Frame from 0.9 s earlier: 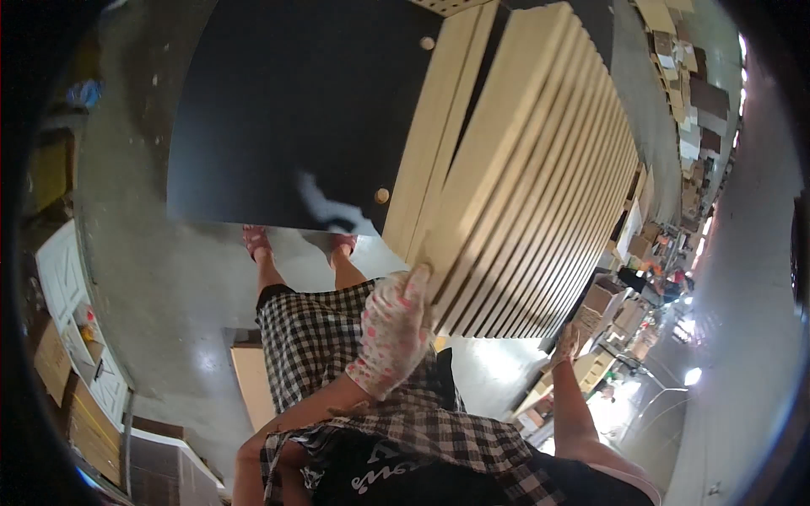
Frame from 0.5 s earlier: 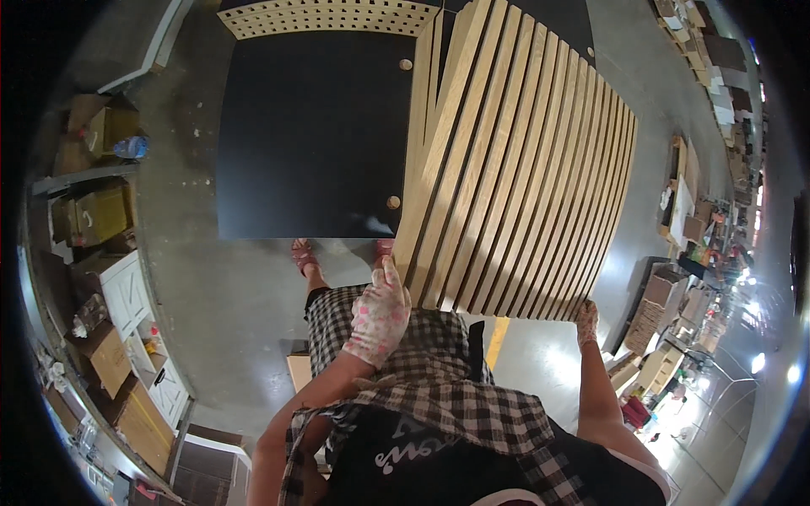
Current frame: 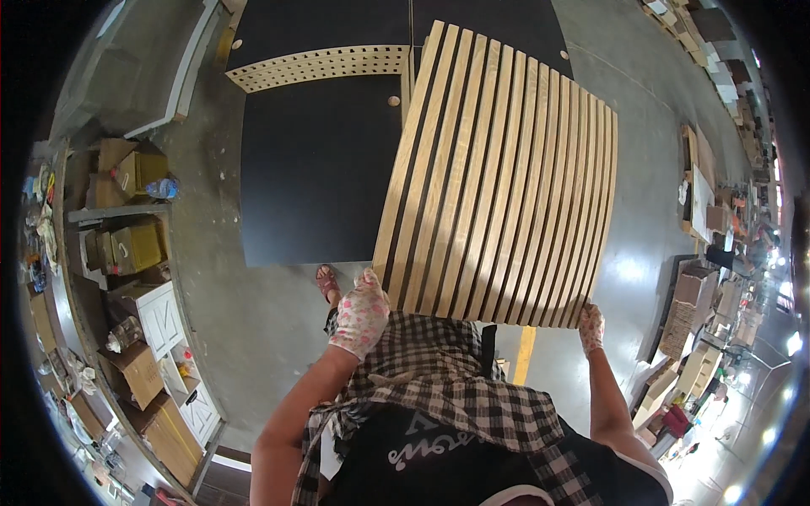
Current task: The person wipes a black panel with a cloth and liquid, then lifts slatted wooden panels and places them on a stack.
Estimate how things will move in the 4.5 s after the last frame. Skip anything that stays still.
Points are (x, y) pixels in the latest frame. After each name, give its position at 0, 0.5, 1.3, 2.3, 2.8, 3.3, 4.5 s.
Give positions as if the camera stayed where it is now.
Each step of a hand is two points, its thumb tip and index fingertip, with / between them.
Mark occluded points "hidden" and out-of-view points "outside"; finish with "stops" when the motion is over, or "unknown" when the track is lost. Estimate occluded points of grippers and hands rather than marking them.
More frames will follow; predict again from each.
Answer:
slatted wooden panel: (506, 183) (532, 191) (326, 195) (304, 173) (326, 166) (329, 162) (310, 125)
black panel: hidden hidden (500, 217) (500, 217) (500, 217) (500, 217) (477, 182)
left hand: (381, 292)/(371, 280) (374, 291)/(363, 274) (201, 264)/(212, 255) (215, 236)/(218, 231) (239, 218)/(244, 218) (247, 210)/(241, 199) (357, 142)/(354, 147)
right hand: (583, 308)/(583, 308) (604, 293)/(590, 296) (507, 298)/(497, 296) (407, 266)/(410, 267) (387, 279)/(386, 281) (368, 269)/(369, 268) (572, 310)/(552, 315)

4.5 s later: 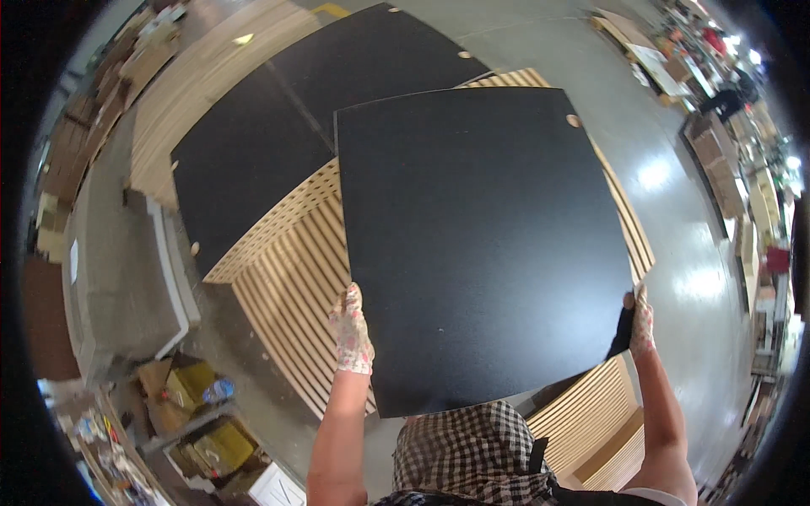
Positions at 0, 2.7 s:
black panel: (483, 243) (343, 302)
left hand: (351, 289)/(354, 289) (295, 384)/(288, 382)
right hand: (645, 286)/(630, 305) (459, 420)/(458, 419)

